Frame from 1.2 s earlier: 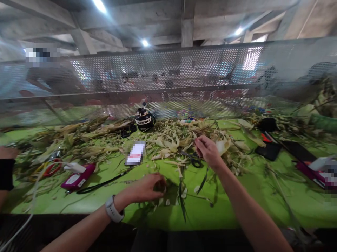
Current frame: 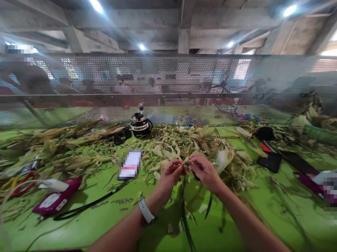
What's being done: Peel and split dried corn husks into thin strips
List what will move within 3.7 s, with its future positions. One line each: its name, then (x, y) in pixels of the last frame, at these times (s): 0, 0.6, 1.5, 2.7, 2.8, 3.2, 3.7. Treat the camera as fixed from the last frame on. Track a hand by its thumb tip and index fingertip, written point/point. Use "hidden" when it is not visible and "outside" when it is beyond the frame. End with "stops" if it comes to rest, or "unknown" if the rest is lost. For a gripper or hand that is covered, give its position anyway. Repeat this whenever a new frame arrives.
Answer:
short pale corn husk strip: (182, 165) (185, 176) (186, 176) (182, 168) stops
left hand: (185, 167)/(182, 165) (189, 173)/(191, 171) (189, 175)/(188, 175) (184, 169)/(183, 163) stops
right hand: (190, 163)/(189, 168) (191, 163)/(190, 166) (193, 160)/(194, 166) (188, 165)/(186, 169) (187, 165)/(185, 169) (186, 164)/(189, 171) (186, 164)/(187, 160)

